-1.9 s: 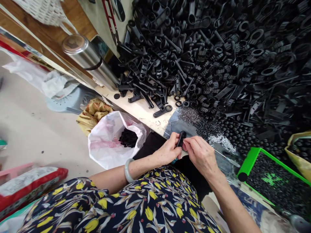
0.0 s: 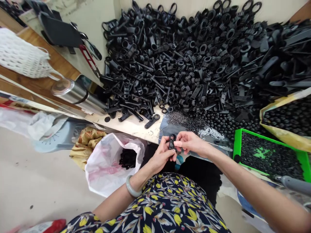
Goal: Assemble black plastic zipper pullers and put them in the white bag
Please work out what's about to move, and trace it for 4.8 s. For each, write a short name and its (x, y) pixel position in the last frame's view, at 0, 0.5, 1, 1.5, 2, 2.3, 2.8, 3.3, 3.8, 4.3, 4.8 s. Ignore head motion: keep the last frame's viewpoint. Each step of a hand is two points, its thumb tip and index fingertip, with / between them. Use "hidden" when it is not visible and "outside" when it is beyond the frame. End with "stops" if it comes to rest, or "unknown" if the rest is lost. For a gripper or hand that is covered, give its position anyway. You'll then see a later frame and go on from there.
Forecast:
black ring-ended zipper puller: (172, 142) (172, 139) (171, 139) (169, 139) (170, 138) (170, 138) (170, 137) (170, 139) (178, 131) (179, 134) (182, 136)
flat black plastic cover piece: hidden hidden hidden hidden hidden hidden hidden hidden hidden (222, 128) (186, 147)
left hand: (177, 150)/(172, 142) (177, 143)/(174, 141) unknown
right hand: (172, 143)/(177, 144) (177, 141)/(176, 144) (176, 139)/(173, 136) (172, 139)/(173, 135) (179, 136)/(179, 132) (201, 142)/(199, 139) (188, 147)/(185, 147) (213, 136)/(209, 134) (223, 113)/(227, 112) (227, 132)/(231, 126) (190, 148)/(187, 146)

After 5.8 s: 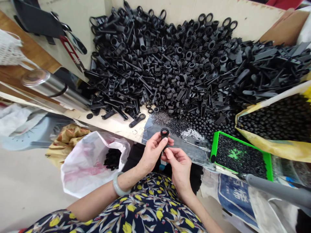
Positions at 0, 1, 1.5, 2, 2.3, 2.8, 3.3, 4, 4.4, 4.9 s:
black ring-ended zipper puller: (164, 138) (171, 144) (168, 143) (169, 144) (168, 144) (168, 147) (167, 147) (159, 139) (157, 144) (160, 151)
left hand: (169, 139)/(169, 136) (173, 151)/(175, 150) (170, 148)/(174, 144) (170, 151)/(175, 144) (168, 150)/(173, 145) (167, 153)/(172, 148) (165, 152)/(171, 148) (161, 140)/(162, 131) (162, 150)/(162, 143) (166, 166)/(170, 149)
right hand: (167, 150)/(166, 150) (168, 145)/(167, 140) (167, 147)/(165, 141) (168, 147)/(165, 140) (167, 147)/(165, 140) (163, 152)/(161, 142) (162, 150)/(160, 141) (161, 150)/(165, 143) (156, 153)/(165, 159) (154, 158)/(158, 164)

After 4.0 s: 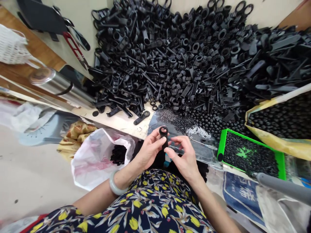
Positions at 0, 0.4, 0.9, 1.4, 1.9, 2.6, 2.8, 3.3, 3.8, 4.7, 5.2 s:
black ring-ended zipper puller: (164, 137) (162, 142) (166, 149) (168, 153) (180, 145) (174, 140) (171, 130) (171, 131) (172, 127) (175, 131) hidden
left hand: (167, 138)/(167, 129) (167, 148)/(168, 141) (172, 165)/(176, 147) (174, 167)/(180, 147) (175, 157)/(177, 157) (176, 146)/(173, 150) (175, 138)/(173, 139) (176, 138)/(176, 136) (174, 131)/(173, 134) (173, 130)/(177, 128) (196, 123)/(194, 123)
right hand: (166, 148)/(171, 140) (161, 151)/(170, 157) (159, 156)/(163, 162) (162, 159)/(168, 168) (171, 147)/(171, 135) (166, 141)/(163, 134) (165, 133)/(163, 124) (166, 134)/(163, 127) (165, 129)/(163, 122) (184, 133)/(181, 128) (196, 138)/(196, 139)

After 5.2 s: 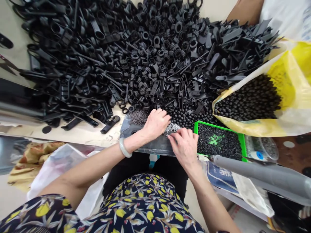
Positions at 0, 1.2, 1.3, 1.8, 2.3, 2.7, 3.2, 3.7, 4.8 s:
long grey press lever handle: (262, 175) (262, 175) (262, 175) (262, 175) (262, 175) (262, 175) (262, 175) (262, 175) (249, 155)
left hand: (169, 120)/(168, 121) (147, 137)/(149, 134) (147, 137)/(149, 134) (150, 138)/(154, 135) (146, 138)/(153, 134) (147, 140)/(146, 124) (149, 139)/(151, 136) stops
right hand: (170, 136)/(171, 136) (161, 137)/(161, 136) (162, 137)/(161, 136) (154, 139)/(153, 138) (156, 138)/(156, 137) (159, 139)/(158, 138) (153, 140)/(152, 139) (151, 139)/(149, 138) (207, 152)/(218, 144)

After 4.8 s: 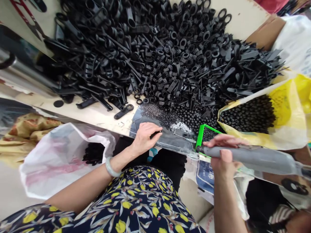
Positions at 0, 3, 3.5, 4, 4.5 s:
black ring-ended zipper puller: (123, 112) (125, 111) (138, 119) (138, 118) (139, 116)
long grey press lever handle: (253, 157) hidden hidden (243, 161) (243, 161)
left hand: (161, 133)/(163, 131) (125, 120)/(126, 114) (131, 119)/(136, 116) (130, 118)/(136, 113) (136, 119)/(138, 112)

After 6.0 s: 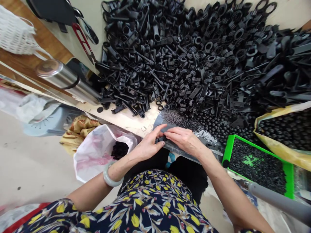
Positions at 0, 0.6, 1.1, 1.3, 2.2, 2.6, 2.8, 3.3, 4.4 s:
black ring-ended zipper puller: (161, 138) (163, 136) (167, 127) (168, 125) (169, 132) (168, 134) (169, 136) (167, 138) (168, 135)
left hand: (163, 142)/(168, 125) (165, 141)/(168, 126) (167, 131)/(172, 131) (169, 131)/(173, 129) (177, 135)/(176, 137) (175, 139)/(176, 141) (176, 140)/(176, 142) (176, 134)/(173, 139) (176, 134)/(174, 138)
right hand: (169, 138)/(164, 137) (173, 136)/(166, 131) (187, 136)/(187, 137) (185, 134)/(185, 135) (182, 138)/(180, 137) (179, 141)/(178, 140) (180, 142)/(177, 141) (177, 139)/(173, 134) (176, 139)/(175, 135)

